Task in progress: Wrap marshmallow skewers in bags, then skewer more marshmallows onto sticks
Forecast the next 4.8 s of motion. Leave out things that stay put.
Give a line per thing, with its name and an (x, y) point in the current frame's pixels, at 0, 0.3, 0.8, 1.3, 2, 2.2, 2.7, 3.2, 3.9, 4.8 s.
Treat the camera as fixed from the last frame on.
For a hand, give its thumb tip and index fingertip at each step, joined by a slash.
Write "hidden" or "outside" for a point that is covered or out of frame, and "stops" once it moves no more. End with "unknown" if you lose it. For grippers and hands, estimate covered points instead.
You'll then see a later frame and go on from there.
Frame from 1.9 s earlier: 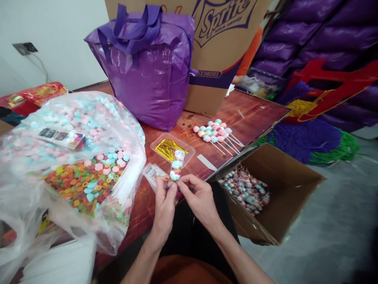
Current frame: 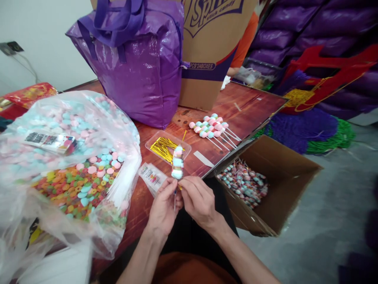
bagged marshmallow skewer: (178, 164) (183, 165) (195, 175) (195, 172) hidden hidden hidden hidden hidden hidden
gold twist tie: (178, 185) (182, 184) (198, 191) (205, 194) hidden hidden hidden hidden hidden hidden
clear printed candy bag: (152, 178) (152, 178) (152, 178) (152, 178) (165, 186) (175, 184) (181, 182) (178, 173) (164, 167) (165, 180)
pastel marshmallow skewer: (201, 131) (201, 131) (201, 131) (201, 131) (201, 131) (201, 131) (201, 131) (201, 131) (200, 133) (193, 188)
right hand: (184, 186)/(175, 186) (189, 184)/(185, 190) (206, 191)/(202, 198) (210, 201)/(204, 209) (194, 192)/(191, 188) (180, 186)/(181, 190) (191, 181)/(196, 196) (195, 169)/(200, 186) (211, 147)/(207, 147) (216, 196)/(211, 199)

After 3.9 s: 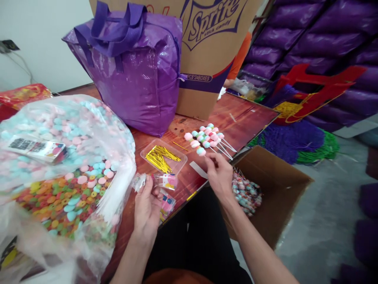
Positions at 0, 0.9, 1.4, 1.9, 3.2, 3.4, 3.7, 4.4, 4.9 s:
clear printed candy bag: (158, 182) (159, 197) (166, 197) (168, 196) (158, 191) (153, 193) (149, 198) (136, 182) (137, 177)
pastel marshmallow skewer: (196, 144) (188, 205) (179, 200) (168, 193) (159, 188) (154, 190) (151, 195) (141, 180) (142, 175)
left hand: (153, 174)/(151, 179) (155, 182)/(152, 184) (163, 184)/(164, 187) (170, 188)/(172, 188) (172, 200)/(174, 189) (168, 202)/(167, 184) (165, 213)/(171, 193) (151, 197)/(148, 198) (149, 191)/(152, 187)
right hand: (207, 158)/(203, 158) (211, 214)/(206, 217) (198, 211)/(194, 215) (186, 210)/(181, 213) (174, 204)/(176, 221) (170, 210)/(176, 231) (169, 215)/(179, 235) (164, 161)/(167, 163) (171, 166)/(169, 167)

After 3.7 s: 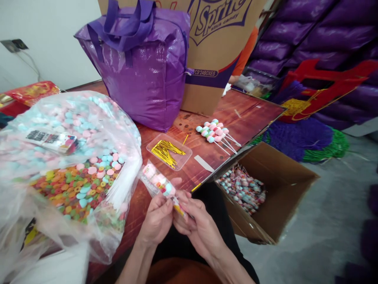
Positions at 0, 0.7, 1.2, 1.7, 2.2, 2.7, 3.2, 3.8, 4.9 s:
clear printed candy bag: (159, 181) (149, 169) (151, 165) (150, 161) (150, 162) (151, 161) (174, 165) (176, 167) (182, 170)
pastel marshmallow skewer: (159, 181) (149, 169) (151, 165) (150, 161) (150, 162) (151, 161) (174, 165) (176, 167) (182, 170)
gold twist tie: hidden hidden hidden hidden hidden (176, 157) (168, 180) (172, 183) (181, 189)
left hand: (173, 198)/(177, 181) (159, 184)/(156, 186) (157, 179)/(159, 177) (154, 176)/(151, 178) (155, 176)/(150, 178) (154, 175)/(151, 178) (170, 182)/(169, 185) (174, 181)/(170, 186) (181, 184)/(180, 185)
right hand: (177, 200)/(187, 219) (170, 154)/(172, 157) (176, 159)/(174, 160) (178, 156)/(176, 155) (178, 156)/(176, 157) (179, 154)/(175, 159) (170, 181)/(172, 188) (176, 184)/(177, 190) (184, 188)/(187, 196)

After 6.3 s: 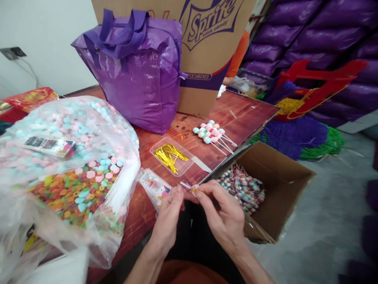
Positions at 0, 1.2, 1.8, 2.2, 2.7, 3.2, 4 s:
clear printed candy bag: (196, 192) (256, 180) hidden hidden hidden hidden hidden
pastel marshmallow skewer: (196, 192) (256, 180) hidden hidden hidden hidden hidden
gold twist tie: (193, 189) (257, 200) hidden hidden hidden hidden hidden
clear printed candy bag: (155, 187) (164, 193) (165, 193) (175, 191) (183, 189) (182, 186) (164, 172)
left hand: (183, 187)/(194, 203) (161, 185)/(160, 184) (160, 183)/(163, 186) (173, 192)/(176, 202) (180, 184)/(177, 185) (177, 178)/(171, 180) (158, 165)/(157, 171)
right hand: (200, 192)/(197, 198) (258, 202)/(256, 207) (204, 198)/(200, 194) (181, 190)/(184, 197) (189, 189)/(198, 206) (196, 185)/(204, 202) (211, 147)/(209, 148)

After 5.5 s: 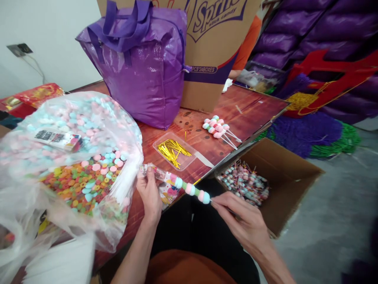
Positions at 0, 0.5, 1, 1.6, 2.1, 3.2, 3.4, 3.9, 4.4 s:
clear printed candy bag: (159, 175) (162, 177) (164, 175) (173, 178) (175, 178) (163, 174) (157, 175) (149, 166) (149, 164)
pastel marshmallow skewer: (192, 190) (184, 188) (181, 187) (178, 183) (175, 178) (163, 174) (156, 175) (147, 166) (148, 164)
left hand: (150, 167)/(152, 169) (157, 169)/(158, 171) (160, 169)/(163, 172) (173, 172)/(177, 176) (176, 173)/(179, 178) (179, 187)/(185, 182) (167, 190)/(175, 181) (152, 179)/(151, 186) (152, 178)/(151, 185)
right hand: (217, 205)/(212, 207) (205, 200)/(202, 206) (198, 198)/(198, 210) (190, 195)/(190, 205) (187, 197)/(188, 209) (178, 192)/(178, 194) (171, 189)/(173, 201) (178, 157)/(177, 160) (175, 157)/(175, 156)

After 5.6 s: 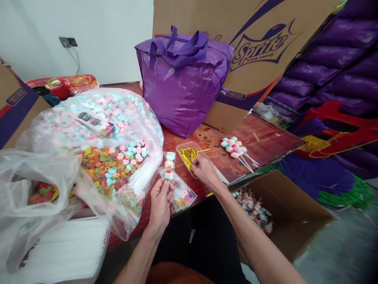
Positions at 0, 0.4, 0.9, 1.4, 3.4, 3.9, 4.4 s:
clear printed candy bag: (169, 167) (166, 168) (165, 167) (181, 171) (204, 181) (210, 191) (288, 215)
pastel marshmallow skewer: (169, 167) (166, 168) (165, 167) (181, 171) (204, 181) (210, 191) (288, 215)
gold twist tie: hidden hidden (193, 163) (174, 184) (199, 200) (222, 222) (277, 218)
left hand: (171, 180)/(169, 184) (166, 180)/(163, 182) (166, 179)/(163, 180) (178, 186)/(174, 188) unknown
right hand: (195, 166)/(193, 166) (194, 162)/(193, 166) (196, 163)/(191, 162) (176, 186)/(181, 190) (207, 200)/(204, 207) (227, 214)/(219, 218) (266, 217)/(249, 210)

